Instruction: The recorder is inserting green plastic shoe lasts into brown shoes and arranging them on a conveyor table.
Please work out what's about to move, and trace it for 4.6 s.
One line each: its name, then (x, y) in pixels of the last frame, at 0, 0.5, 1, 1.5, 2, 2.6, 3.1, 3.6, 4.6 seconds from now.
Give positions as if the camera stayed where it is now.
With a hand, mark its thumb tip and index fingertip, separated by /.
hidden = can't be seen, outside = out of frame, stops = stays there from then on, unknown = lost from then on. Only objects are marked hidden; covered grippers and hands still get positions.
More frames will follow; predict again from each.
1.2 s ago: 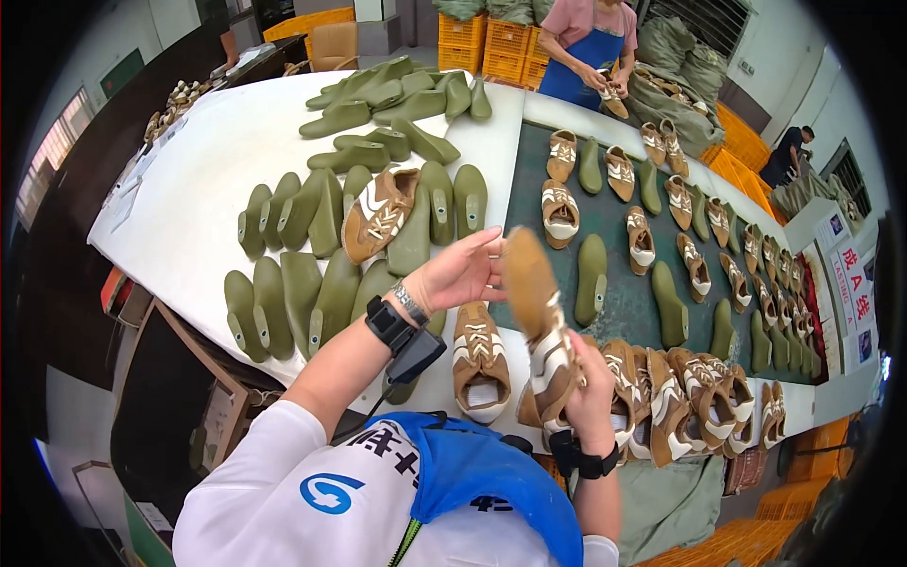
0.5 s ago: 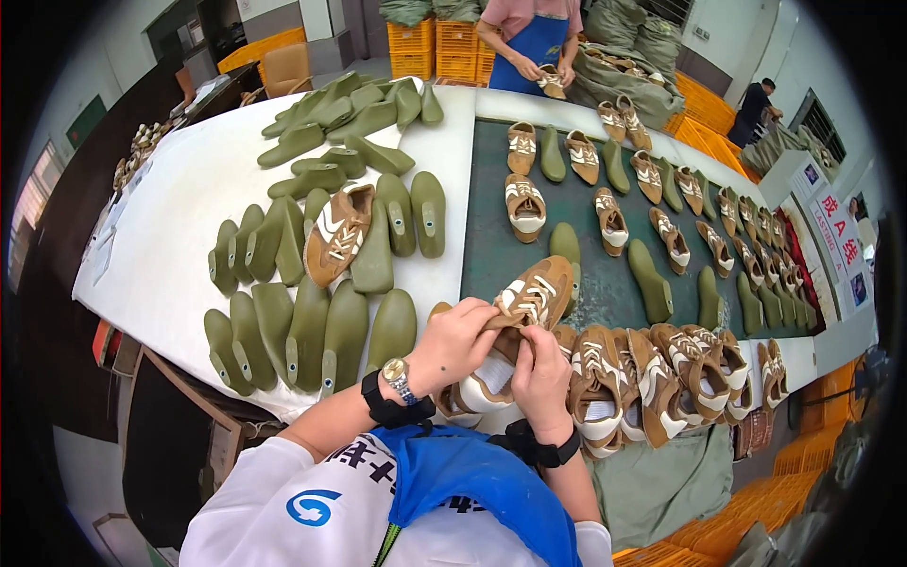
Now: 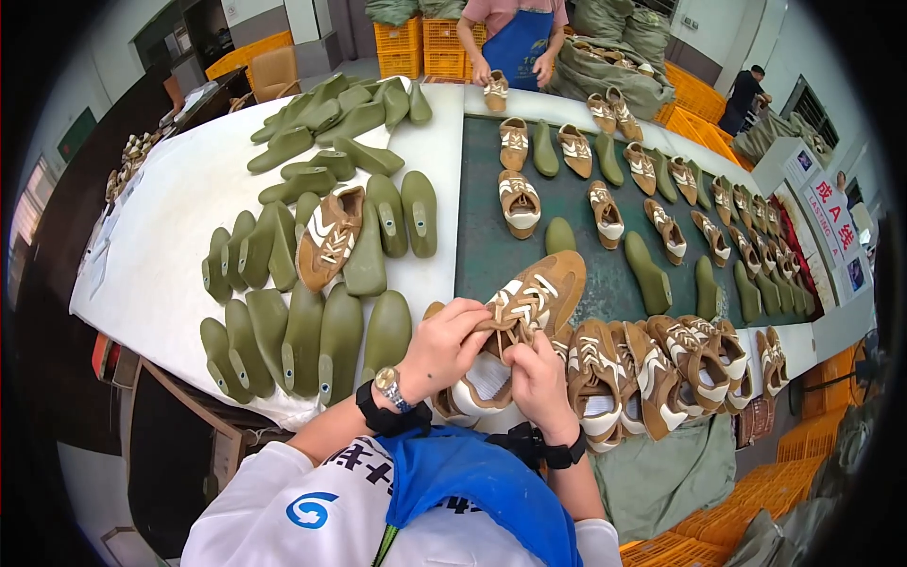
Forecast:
brown sneaker with white stripes: (524, 318) (520, 325) (517, 333) (614, 337) (632, 371) stops
left hand: (485, 328)/(488, 313) (496, 347)/(519, 328) (492, 362)/(501, 363) (453, 373)/(470, 344) (354, 260)/(351, 235) (347, 267)/(331, 238) (339, 271)/(317, 238) (332, 271)/(319, 237) (308, 263)/(301, 257)
right hand: (515, 361)/(506, 359) (526, 359)/(530, 348) (538, 357)/(553, 340) (636, 361)/(650, 331) (655, 388)/(668, 354) (668, 415)/(678, 391) (714, 354)/(732, 348) (713, 366)/(718, 360) (703, 374)/(715, 369)

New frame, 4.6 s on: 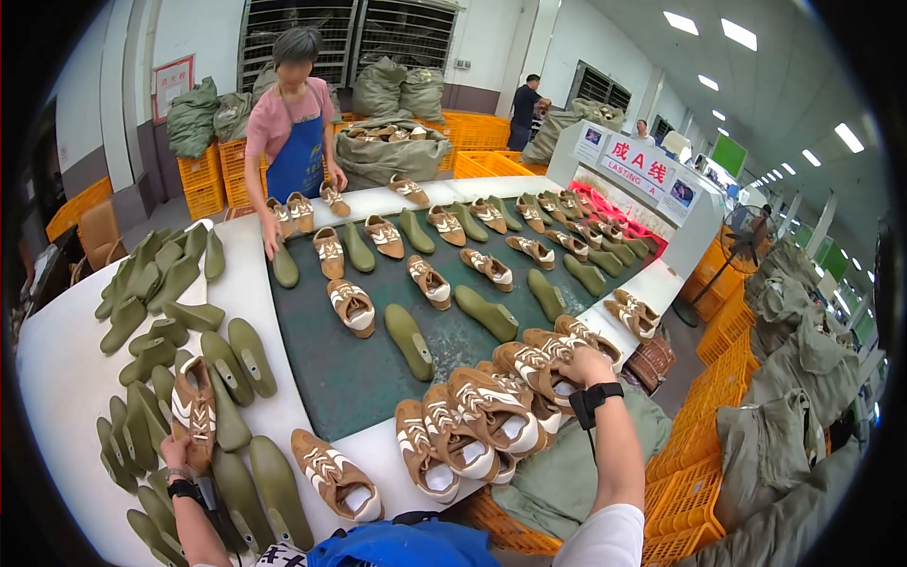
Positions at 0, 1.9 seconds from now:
brown sneaker with white stripes: (193, 408) (269, 458)
left hand: (182, 434)/(175, 431) (303, 471)/(275, 439)
right hand: (562, 372)/(573, 361) (333, 466)/(318, 451)

